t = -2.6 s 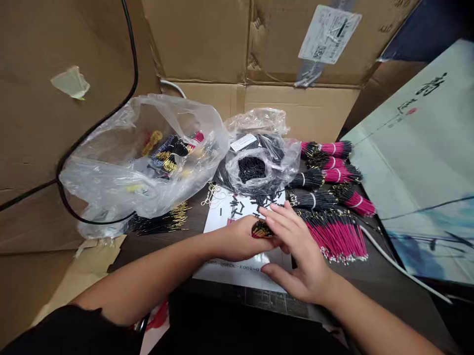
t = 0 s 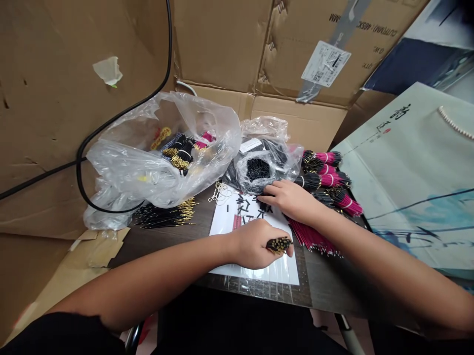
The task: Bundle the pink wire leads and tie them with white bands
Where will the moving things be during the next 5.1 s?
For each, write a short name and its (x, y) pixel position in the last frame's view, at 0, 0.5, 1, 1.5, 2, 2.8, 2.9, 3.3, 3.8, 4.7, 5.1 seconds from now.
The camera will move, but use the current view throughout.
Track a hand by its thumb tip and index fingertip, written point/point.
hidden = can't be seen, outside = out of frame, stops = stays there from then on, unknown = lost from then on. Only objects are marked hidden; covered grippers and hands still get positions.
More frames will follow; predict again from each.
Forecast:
bundle of pink wire leads with gold tips: (277, 246) (273, 232) (268, 219) (269, 224) (272, 232) (275, 229) (275, 229) (274, 228) (270, 221) (274, 225) (277, 227)
small black sleeve tube: hidden hidden hidden (283, 220) (292, 230) (288, 223) (289, 222) (289, 225) (290, 222) (296, 220) (299, 230)
left hand: (279, 253)/(291, 260) (275, 236)/(286, 232) (272, 221)/(271, 215) (280, 228)/(280, 224) (289, 233)/(289, 230) (279, 228)/(288, 222) (281, 227)/(288, 221) (290, 230)/(284, 227) (294, 223)/(287, 225) (296, 229)/(288, 228) (284, 234)/(288, 235)
right hand: (268, 200)/(260, 199) (273, 197)/(270, 200) (286, 216)/(278, 216) (291, 225)/(285, 223) (295, 233)/(293, 231) (293, 225)/(290, 219) (293, 225)/(290, 219) (293, 229)/(293, 214) (294, 228)/(292, 221) (301, 224)/(299, 221) (298, 236)/(299, 235)

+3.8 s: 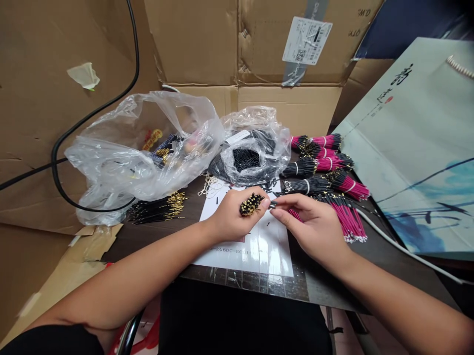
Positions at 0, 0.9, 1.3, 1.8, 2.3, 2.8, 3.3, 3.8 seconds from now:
bundle of pink wire leads with gold tips: (249, 206) (254, 210) (261, 213) stops
small black sleeve tube: (273, 206) (277, 203) (276, 212) (272, 213) (274, 214) (275, 216) (273, 217) (271, 220)
left hand: (272, 205)/(268, 210) (276, 212)/(270, 213) (268, 220)/(273, 221) (271, 221)/(273, 222) (271, 222)/(268, 227) (273, 224)/(265, 229) (275, 228)/(265, 231) (265, 223)/(266, 227)
right hand: (275, 212)/(275, 205) (283, 206)/(281, 204) (277, 219)/(274, 216) (275, 218)/(273, 216) (275, 220)/(271, 217) (277, 223)/(272, 221) (276, 222)/(268, 217) (275, 227)/(266, 220)

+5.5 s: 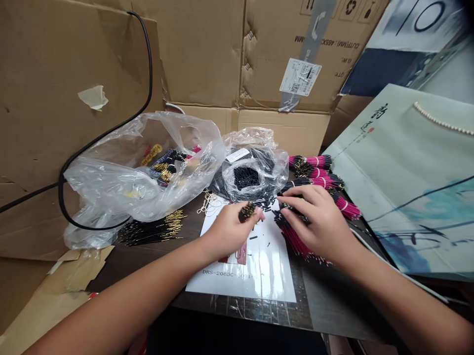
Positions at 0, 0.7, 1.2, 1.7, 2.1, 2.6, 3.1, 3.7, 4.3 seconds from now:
bundle of pink wire leads with gold tips: (247, 212) (238, 212) (254, 234) (254, 228) (254, 226) (253, 227) (255, 232) (255, 230) (253, 226)
left hand: (262, 212)/(263, 220) (267, 216)/(262, 224) (270, 235)/(266, 231) (264, 226)/(260, 225) (263, 226)/(262, 226) (272, 230)/(271, 233) (274, 234)/(270, 240) (272, 231)/(268, 236) (272, 227)/(267, 233)
right hand: (284, 215)/(278, 205) (268, 209)/(267, 213) (278, 228)/(273, 233) (278, 227)/(271, 227) (277, 224)/(269, 223) (276, 230)/(274, 227) (276, 235)/(278, 230) (276, 231)/(272, 219) (275, 231)/(273, 219)

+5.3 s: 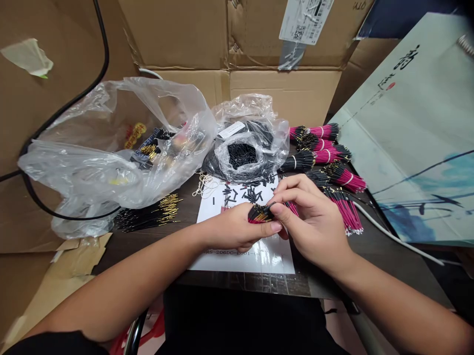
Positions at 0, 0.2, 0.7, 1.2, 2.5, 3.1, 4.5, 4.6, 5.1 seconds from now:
left hand: (282, 232)/(277, 236) (282, 233)/(278, 235) (285, 235)/(269, 238) (283, 230)/(253, 232) (279, 230)/(252, 233) (276, 233)/(255, 233) (265, 240)/(275, 209) (266, 239)/(275, 206) (267, 240)/(276, 203)
right hand: (272, 205)/(270, 206) (271, 206)/(269, 206) (271, 211)/(267, 210) (270, 211)/(266, 211) (269, 216)/(266, 215) (271, 220)/(265, 213) (262, 222)/(261, 205) (263, 221)/(263, 207) (264, 216)/(264, 200)

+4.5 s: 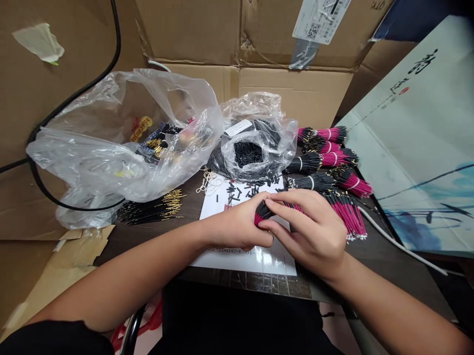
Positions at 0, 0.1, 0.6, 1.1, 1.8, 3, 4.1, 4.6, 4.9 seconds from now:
bundle of pink wire leads with gold tips: (263, 212) (263, 211) (264, 209) (263, 208) (262, 206) hidden (232, 191) (236, 198) (249, 212)
left hand: (270, 240)/(281, 210) (271, 240)/(281, 207) (272, 241)/(282, 204) (270, 238)/(281, 199) (265, 223)/(278, 198) unknown
right hand: (268, 222)/(268, 205) (269, 221)/(271, 207) (270, 216)/(272, 200) (271, 216)/(274, 202) (275, 217)/(277, 205) (279, 232)/(273, 212) (267, 195)/(264, 195) (270, 195)/(268, 199) (278, 203)/(271, 208)

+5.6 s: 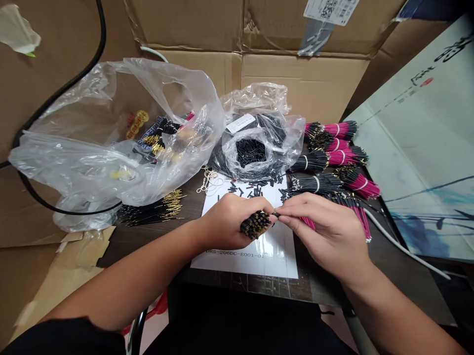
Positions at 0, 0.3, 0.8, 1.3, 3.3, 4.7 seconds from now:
bundle of pink wire leads with gold tips: (255, 225) (256, 227) (255, 217) (258, 228) (260, 242) (258, 238)
small black sleeve tube: (276, 214) (277, 217) (279, 213) (289, 232) hidden hidden
small black sleeve tube: hidden hidden hidden (288, 258) (286, 278) (285, 269)
left hand: (273, 223)/(273, 222) (274, 226)/(276, 223) (279, 223)/(273, 224) (285, 261)/(276, 263) (286, 282)/(273, 282) (287, 276)/(273, 272)
right hand: (284, 218)/(276, 214) (285, 224)/(277, 219) (285, 217)/(281, 217) (296, 233)/(292, 232) (282, 236)/(273, 243) (278, 232)/(266, 234)

